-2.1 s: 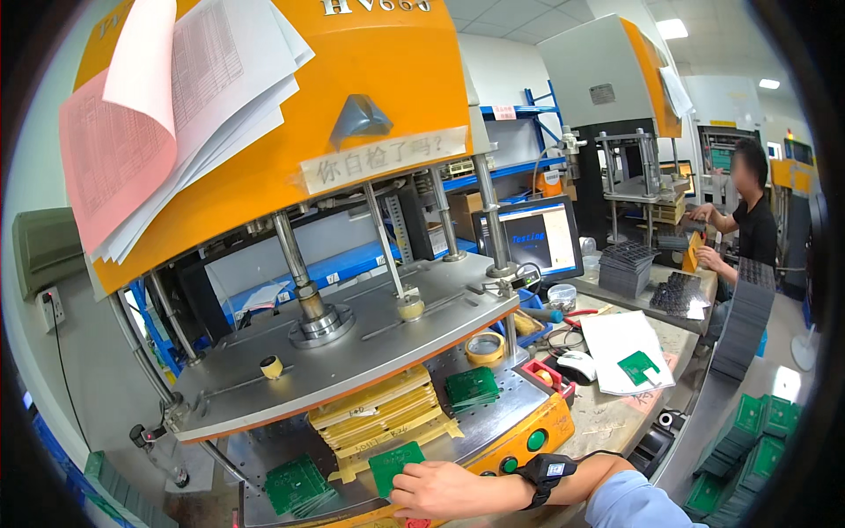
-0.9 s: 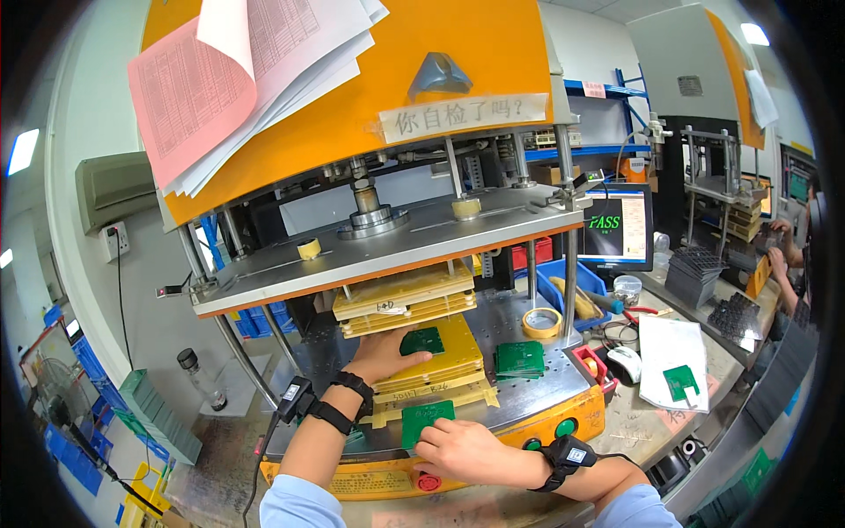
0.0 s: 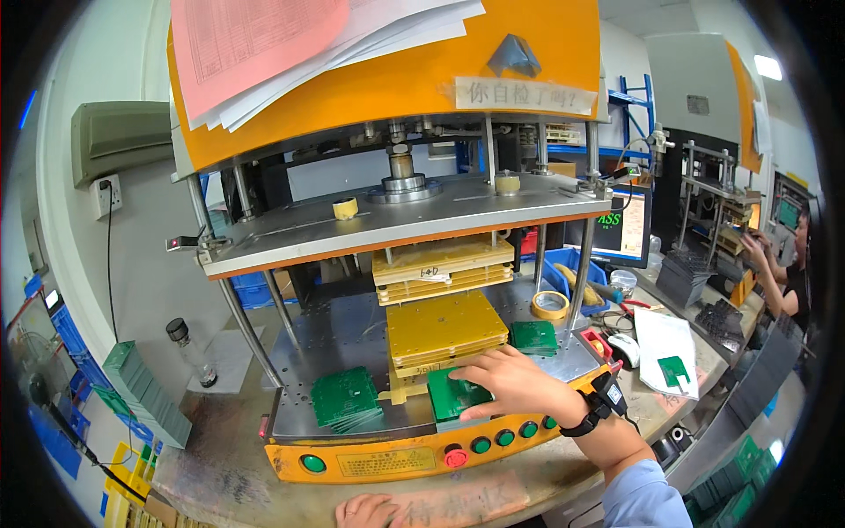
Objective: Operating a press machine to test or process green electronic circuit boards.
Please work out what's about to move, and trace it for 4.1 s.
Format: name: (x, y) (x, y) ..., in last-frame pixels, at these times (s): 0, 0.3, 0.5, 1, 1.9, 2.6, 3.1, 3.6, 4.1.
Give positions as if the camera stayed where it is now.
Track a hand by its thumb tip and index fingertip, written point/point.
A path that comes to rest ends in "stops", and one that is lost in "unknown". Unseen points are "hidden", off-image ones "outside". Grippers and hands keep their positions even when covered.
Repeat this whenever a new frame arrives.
green circuit board: (457, 392) (448, 317) (443, 316) (445, 316) hidden hidden (442, 317) (435, 318) (353, 391)
green circuit board: hidden (458, 396) (458, 396) (458, 396) (458, 396) (458, 396) (455, 399) (453, 397) (464, 348)
left hand: (397, 520)/(393, 507) (393, 513)/(386, 502) (392, 512)/(385, 502) (388, 510)/(382, 501) (352, 496)/(345, 495) (350, 497)/(343, 496) (389, 439)/(381, 424) (441, 334)/(422, 302) (357, 439)/(341, 410)
right hand: (462, 417)/(454, 372) (450, 342)/(442, 310) (445, 338)/(438, 311) (445, 344)/(437, 315) (439, 447)/(449, 426) (438, 447)/(450, 426) (455, 426)/(449, 388) (454, 425)/(444, 383) (468, 379)/(460, 342)

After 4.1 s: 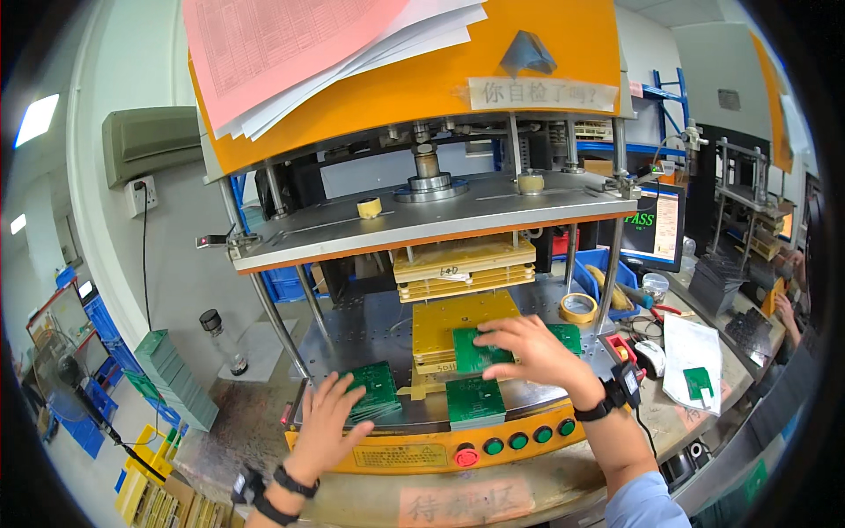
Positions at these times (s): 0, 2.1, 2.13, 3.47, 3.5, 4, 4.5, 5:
green circuit board: (481, 348) hidden hidden (466, 316) (466, 316) (406, 345) (362, 388) (362, 388)
green circuit board: (474, 397) (474, 397) (474, 397) (472, 398) (472, 398) (486, 388) (468, 317) (464, 316)
left hand: (372, 431)/(359, 403) (362, 487)/(357, 483) (361, 487)/(356, 483) (459, 349)/(443, 329) (465, 343)/(446, 318) (414, 369)/(396, 330) (395, 496)/(391, 485) (392, 495)/(388, 489)
right hand: (484, 380)/(480, 343) (455, 443)/(472, 426) (454, 444)/(471, 427) (470, 426)/(468, 384) (470, 425)/(468, 384) (488, 414)/(482, 377) (469, 340)/(465, 314) (467, 338)/(462, 315)

